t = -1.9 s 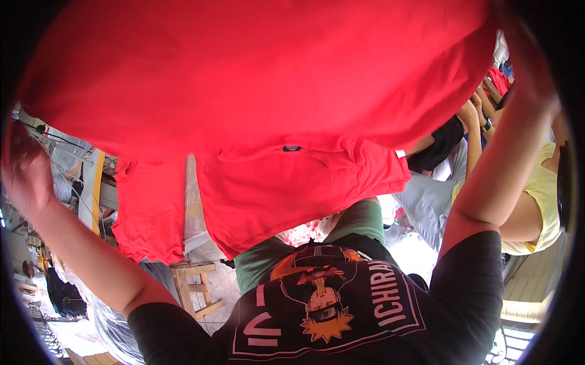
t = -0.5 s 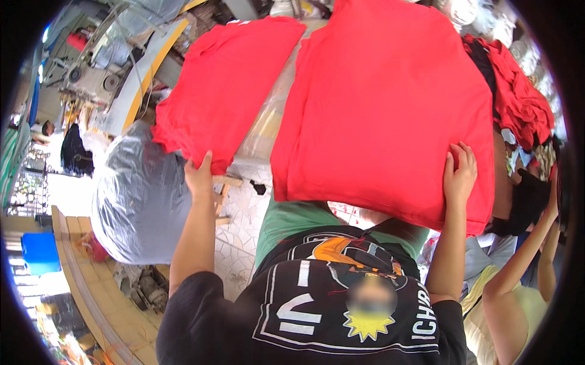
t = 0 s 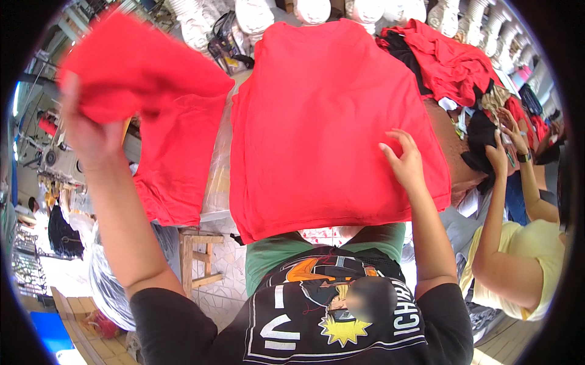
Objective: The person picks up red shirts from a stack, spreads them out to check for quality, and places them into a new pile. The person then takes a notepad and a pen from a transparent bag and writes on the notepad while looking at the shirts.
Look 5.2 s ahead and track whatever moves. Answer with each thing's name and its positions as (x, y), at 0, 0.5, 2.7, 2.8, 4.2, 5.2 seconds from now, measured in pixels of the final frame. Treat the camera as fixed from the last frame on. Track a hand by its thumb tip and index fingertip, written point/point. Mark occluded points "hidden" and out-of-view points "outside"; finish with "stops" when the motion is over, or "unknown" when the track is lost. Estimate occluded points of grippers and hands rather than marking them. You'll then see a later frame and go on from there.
red sleeveless shirt: (137, 68) (314, 82) (345, 142) (334, 144) (272, 230) (272, 230)
red sleeveless shirt: (178, 164) (178, 164) (178, 164) (178, 164) (241, 99) (283, 147)
right hand: (383, 145)/(389, 135) (429, 102)/(451, 85) (440, 153)/(444, 145) (425, 142)/(434, 129) (376, 106)/(377, 90) (382, 170)/(357, 182)

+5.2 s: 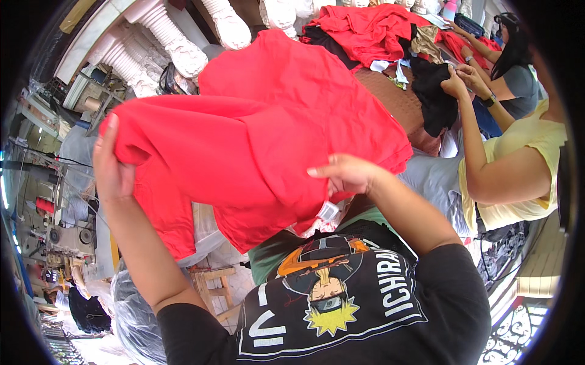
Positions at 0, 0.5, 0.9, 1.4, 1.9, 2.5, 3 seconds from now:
red sleeveless shirt: (233, 155) (233, 82) (188, 29) (282, 139) (275, 144) stops
red sleeveless shirt: (166, 210) (166, 210) (166, 210) (166, 210) (157, 206) (113, 127) (233, 106)

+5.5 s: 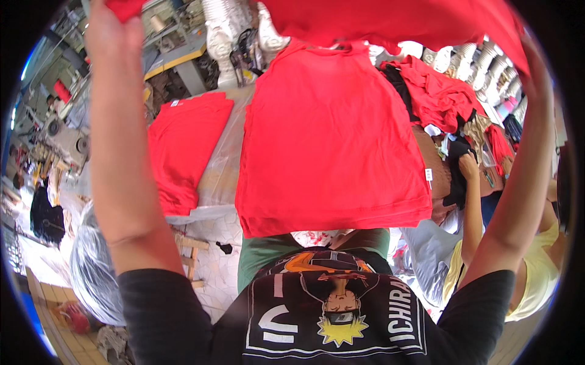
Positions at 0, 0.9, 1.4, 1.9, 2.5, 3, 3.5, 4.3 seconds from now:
red sleeveless shirt: (375, 18) (306, 163) (306, 163) (306, 163) (306, 163) (306, 163) (306, 163) hidden
red sleeveless shirt: (183, 146) (178, 153) (248, 78) (332, 151) (332, 140) (346, 91) (218, 5) (325, 167)
left hand: outside (179, 197)/(172, 202) unknown
right hand: (513, 40)/(507, 33) (430, 160)/(427, 151) (317, 114)/(340, 78) (395, 141)/(396, 140) (423, 157)/(417, 154) (485, 73)/(478, 63) (484, 46)/(476, 41) (328, 204)/(327, 188)

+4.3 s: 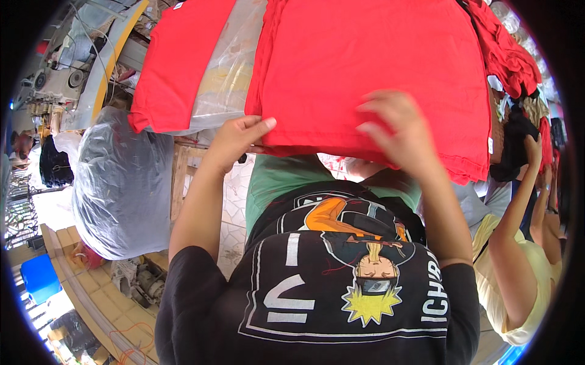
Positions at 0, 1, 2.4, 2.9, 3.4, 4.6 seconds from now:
red sleeveless shirt: (178, 64) (178, 64) (183, 54) outside (455, 5) (389, 44)
left hand: (272, 117)/(273, 126) (337, 100)/(337, 89) (191, 96)/(181, 92) unknown
right hand: (373, 127)/(375, 106) (350, 105)/(340, 98) (448, 91)/(447, 77) (398, 59)/(423, 11) unknown

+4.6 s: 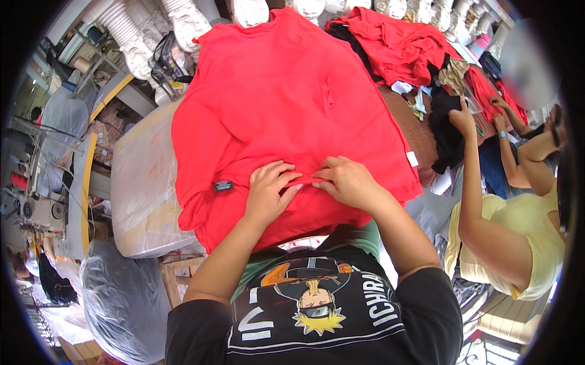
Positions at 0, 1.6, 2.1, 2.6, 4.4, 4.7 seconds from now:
red sleeveless shirt: (265, 146) outside (278, 132) (301, 162) (257, 141) (257, 141)
stack of red shirts: (305, 228) (305, 228) (305, 228) hidden (350, 154) (347, 153)

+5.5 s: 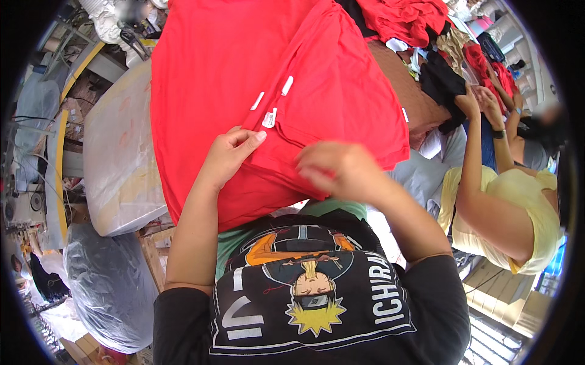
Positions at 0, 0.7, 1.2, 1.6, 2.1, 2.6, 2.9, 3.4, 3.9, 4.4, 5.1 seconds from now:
stack of red shirts: (324, 100) (329, 109) (339, 111) (337, 110) (330, 110) (345, 111) (337, 112) (329, 110) (328, 111) (332, 109) (334, 117)
left hand: (261, 134)/(257, 142) (233, 127)/(237, 122) (295, 129)/(296, 118) (287, 127)/(296, 120) (269, 124)/(266, 107) (294, 131)/(306, 128) (284, 133)/(284, 113) (274, 142)/(280, 130) (288, 143)/(289, 140) (289, 150)/(297, 140) (285, 147)/(291, 119)
right hand: (309, 173)/(307, 164) (401, 156)/(411, 153) (402, 139)/(412, 134) (372, 152)/(376, 143) (386, 157)/(397, 155) (325, 201)/(323, 184) (392, 151)/(405, 137) (393, 145)/(398, 142) (387, 139)/(394, 128) (358, 160)/(365, 157) (393, 150)/(401, 155)

